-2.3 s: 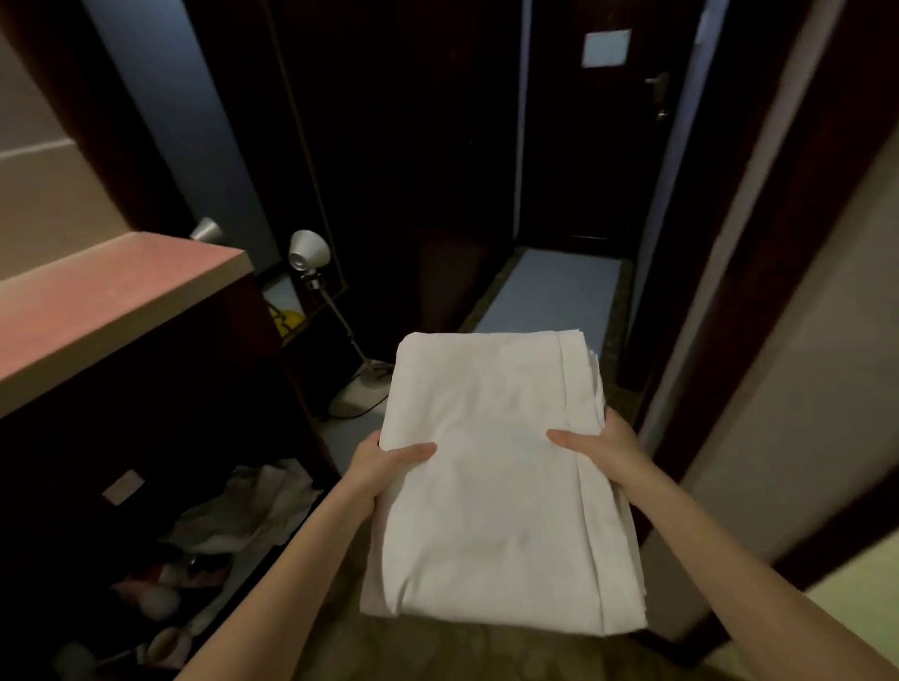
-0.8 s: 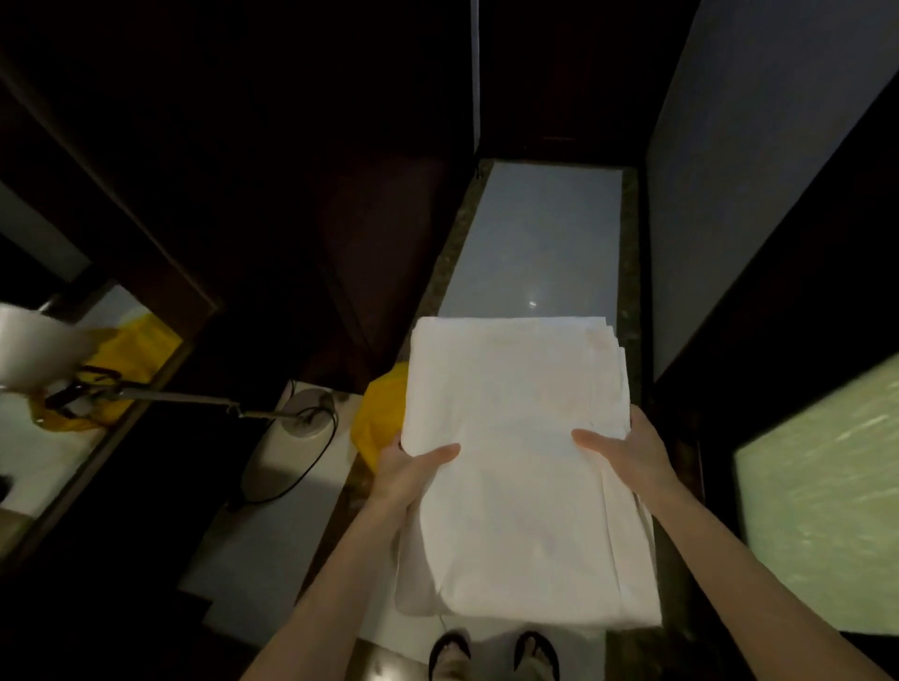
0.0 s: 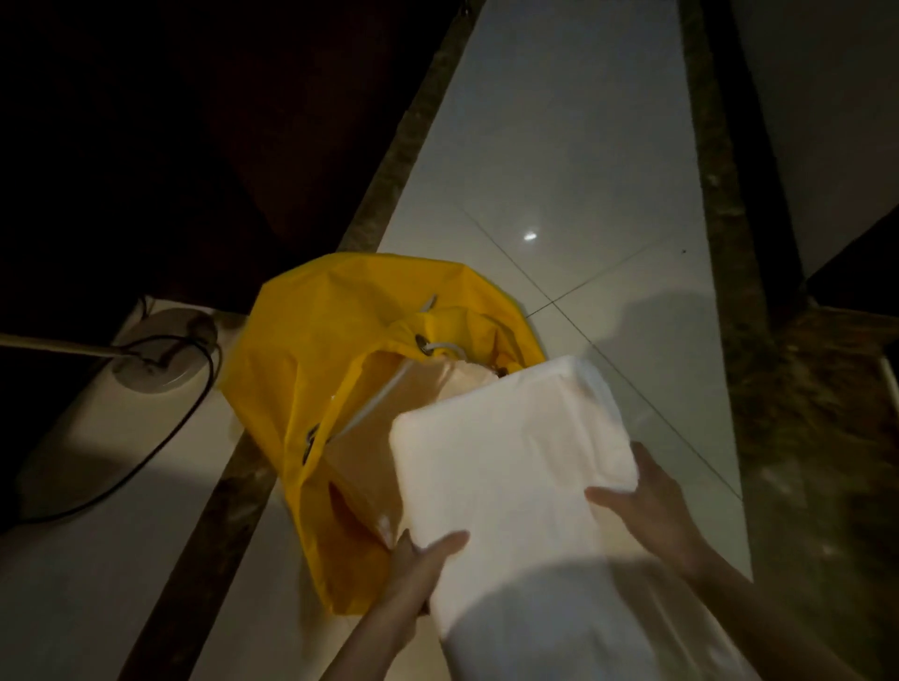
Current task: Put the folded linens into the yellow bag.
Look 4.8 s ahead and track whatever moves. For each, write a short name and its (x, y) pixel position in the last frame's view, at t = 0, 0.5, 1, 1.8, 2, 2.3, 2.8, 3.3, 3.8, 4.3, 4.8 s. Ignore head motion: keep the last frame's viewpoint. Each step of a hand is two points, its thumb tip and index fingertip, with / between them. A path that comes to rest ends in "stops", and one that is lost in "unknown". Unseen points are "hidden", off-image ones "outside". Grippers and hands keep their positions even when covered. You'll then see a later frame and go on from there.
folded white linens: (534, 527) (457, 487) (458, 479) (450, 477) (437, 468) (447, 469) (447, 463) (439, 461) (433, 462) (457, 457) (438, 443)
yellow drawstring bag: (372, 386) (372, 386) (380, 390) (391, 387) (388, 386) (385, 387) (392, 394) (383, 389) (386, 397) (374, 384) (375, 383)
left hand: (478, 532)/(445, 522) (365, 485)/(359, 487) (368, 461)/(353, 468) (357, 342)/(400, 336) (344, 341)/(368, 333) (364, 358)/(386, 359) (394, 371)/(417, 378) (388, 380)/(397, 381) (402, 392)/(421, 403) (466, 418)/(471, 416) (508, 489)/(484, 415)
right hand: (582, 494)/(607, 459) (472, 431)/(486, 389) (466, 418)/(495, 375) (395, 394)/(398, 364) (418, 374)/(428, 352) (451, 433)/(487, 392) (461, 431)/(488, 398) (466, 442)/(484, 399) (469, 411)/(490, 395) (541, 428)/(550, 444) (522, 464)/(520, 468)

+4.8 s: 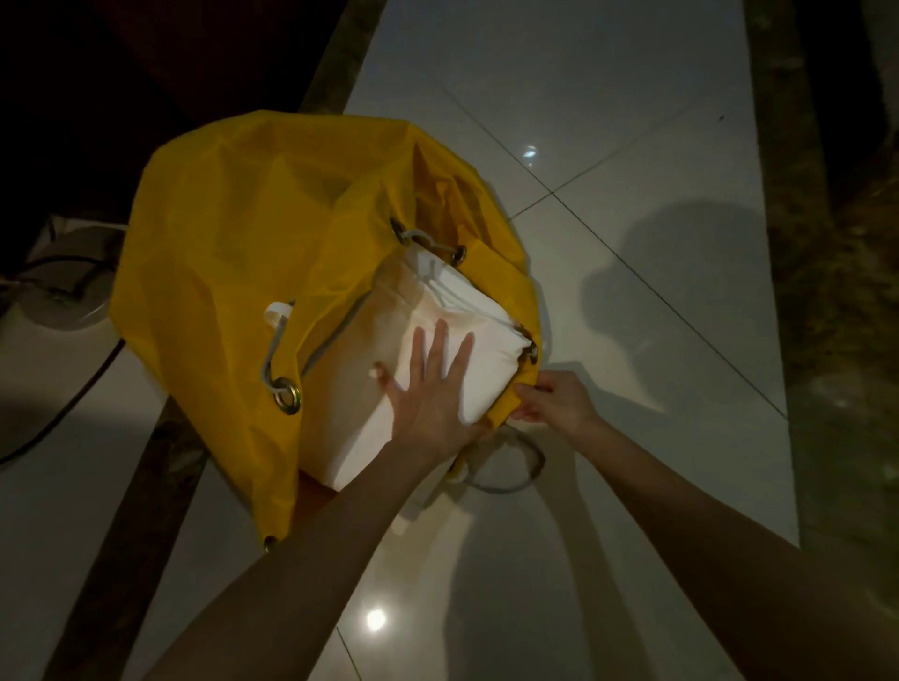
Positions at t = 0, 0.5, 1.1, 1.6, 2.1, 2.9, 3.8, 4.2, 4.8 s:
folded white linens: (410, 368) (414, 355) (408, 365) (391, 365) (391, 384) (383, 380) (383, 380) (385, 351) (458, 349)
yellow drawstring bag: (323, 295) (327, 292) (332, 300) (341, 313) (323, 326) (321, 322) (330, 329) (299, 313) (346, 321)
left hand: (498, 418)/(465, 328) (434, 386)/(434, 311) (414, 434)/(413, 350) (372, 457)/(370, 354) (430, 369)/(407, 316) (279, 314)/(281, 278) (303, 307)/(312, 278) (310, 246)/(238, 289) (428, 261)/(376, 178)
right hand: (516, 389)/(514, 394) (523, 395)/(520, 404) (472, 437)/(477, 451) (473, 436)/(480, 454) (480, 359)/(516, 391) (507, 353)/(540, 349) (534, 343)/(544, 356) (525, 275)/(529, 302) (549, 216)/(558, 232)

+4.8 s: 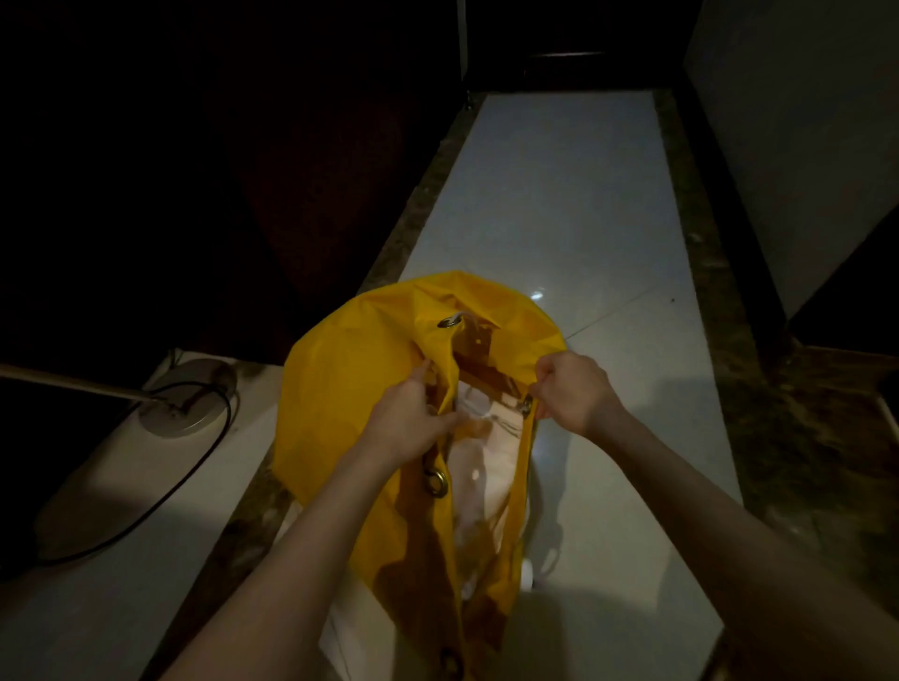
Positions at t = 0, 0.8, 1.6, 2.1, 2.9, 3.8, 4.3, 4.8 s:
folded white linens: (485, 463) hidden hidden hidden hidden hidden hidden (525, 478)
yellow drawstring bag: (419, 442) (400, 445) (390, 460) (397, 461) (403, 458) (402, 457) (422, 459) (430, 458)
left hand: (469, 409)/(440, 360) (471, 396)/(441, 407) (468, 393)/(433, 408) (482, 404)/(451, 417) (483, 406)/(463, 415) (490, 430)/(477, 431) (462, 436)/(462, 423) (404, 362)/(384, 339)
right hand: (538, 386)/(542, 398) (516, 412)/(517, 416) (473, 464)/(473, 476) (443, 472)/(457, 484) (450, 584)/(448, 570) (519, 425)/(525, 439) (561, 359)/(557, 370) (585, 316)/(581, 315)

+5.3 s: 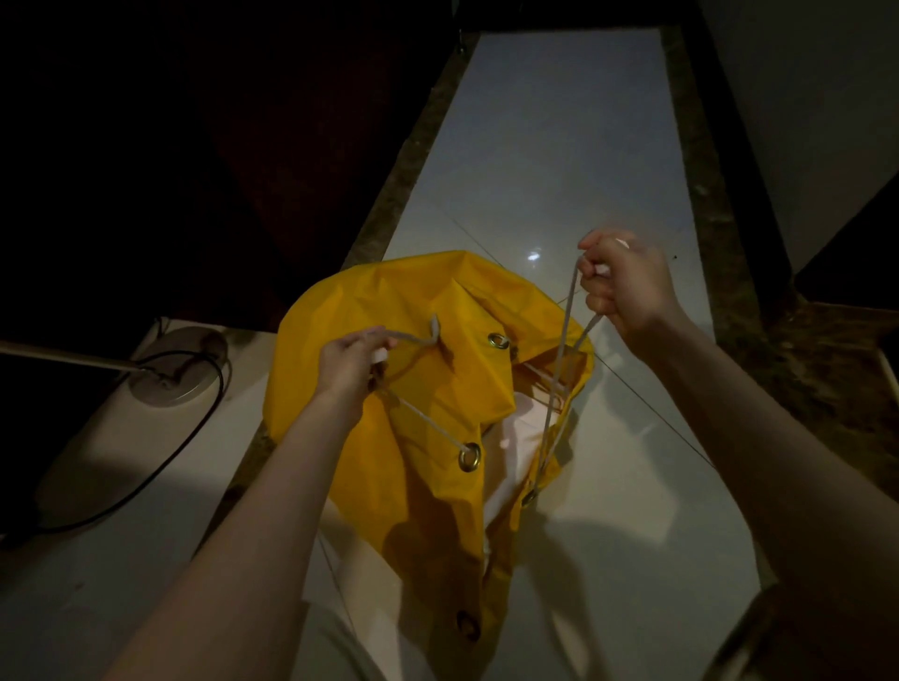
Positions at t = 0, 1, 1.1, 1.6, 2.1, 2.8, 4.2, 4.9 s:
yellow drawstring bag: (428, 421) (420, 435) (418, 438) (418, 433) (409, 422) (412, 410) (372, 403) (359, 411)
left hand: (389, 338)/(397, 342) (516, 367)/(528, 399) (502, 344)/(508, 386) (427, 265)/(443, 304) (478, 382)/(485, 397) (421, 289)/(438, 331) (404, 359)/(400, 352) (310, 293)/(318, 346)
right hand: (589, 254)/(584, 250) (485, 295)/(475, 291) (496, 292)/(495, 289) (464, 390)/(479, 430) (473, 308)/(499, 348) (474, 376)/(473, 351) (388, 310)/(388, 346) (418, 368)/(414, 334)

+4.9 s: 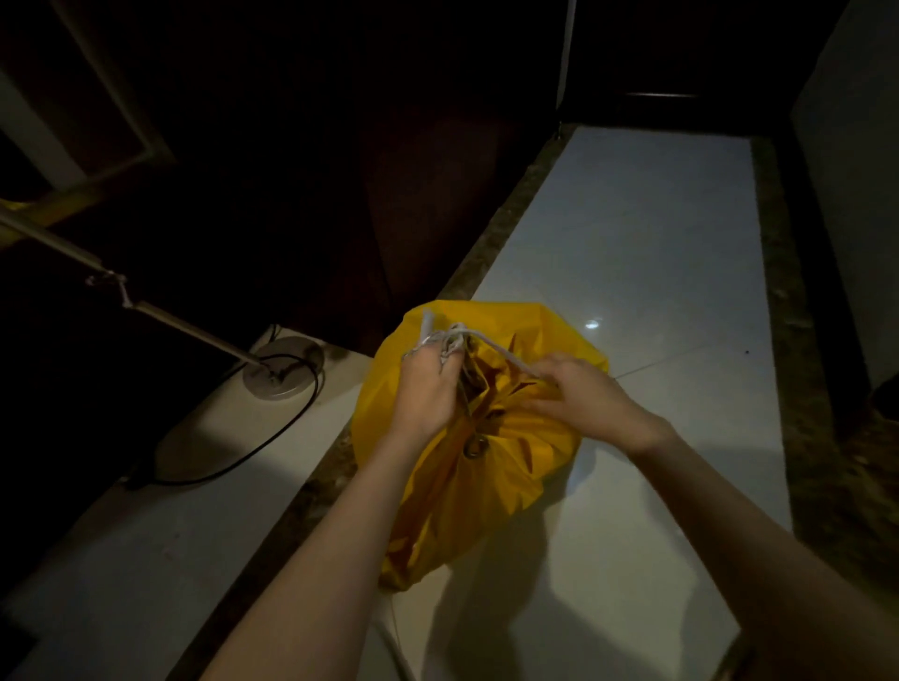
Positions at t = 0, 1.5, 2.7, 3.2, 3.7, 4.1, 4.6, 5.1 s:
yellow drawstring bag: (471, 428) (489, 475) (507, 442) (510, 430) (498, 444) (495, 459) (506, 463) (507, 459)
left hand: (458, 333)/(457, 372) (465, 328)/(457, 370) (411, 439)/(417, 447) (514, 415)/(470, 373) (456, 378)/(464, 367) (473, 356)/(460, 412) (436, 337)/(455, 373) (444, 365)/(451, 375)
right hand: (518, 405)/(516, 377) (463, 397)/(458, 388) (455, 353)/(489, 401) (467, 332)/(488, 380) (442, 367)/(432, 366) (484, 435)/(479, 376) (478, 449)/(482, 407) (504, 459)/(514, 467)

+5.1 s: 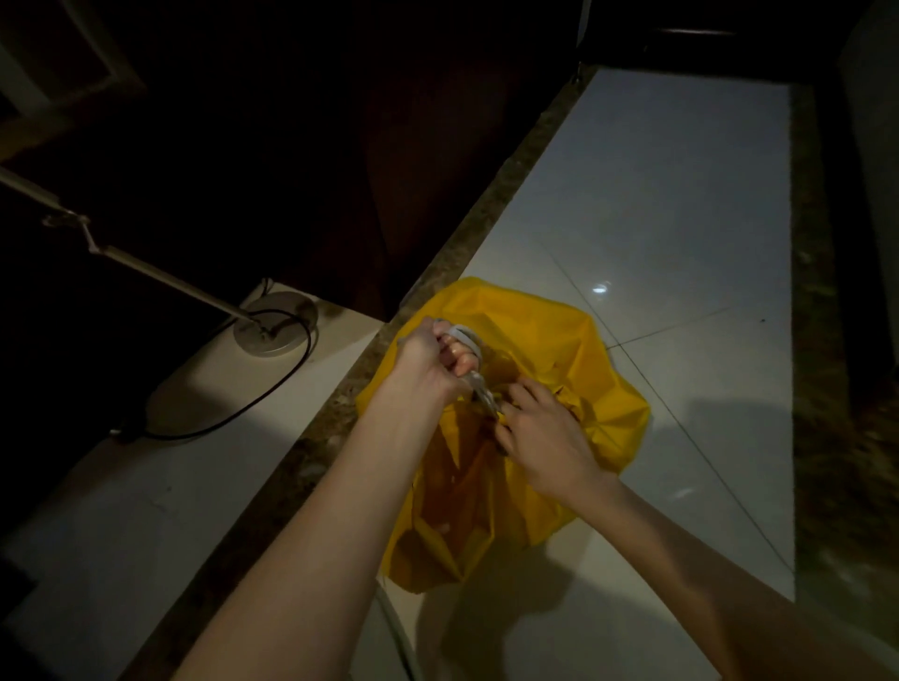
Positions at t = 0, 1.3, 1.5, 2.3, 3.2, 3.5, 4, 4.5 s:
yellow drawstring bag: (499, 428) (489, 455) (486, 498) (473, 501) (508, 453) (520, 459) (513, 472) (491, 472)
left hand: (434, 325)/(439, 336) (408, 285)/(412, 319) (424, 312)/(427, 347) (495, 308)/(509, 292) (463, 222)/(456, 239) (471, 226)/(485, 276) (490, 269)/(473, 304) (443, 278)/(448, 311)
right hand: (496, 428)/(507, 435) (482, 233)/(507, 299) (449, 280)/(465, 334) (420, 233)/(448, 247) (476, 175)/(502, 188) (486, 194)/(504, 215) (504, 248)/(510, 284) (475, 272)/(479, 291)

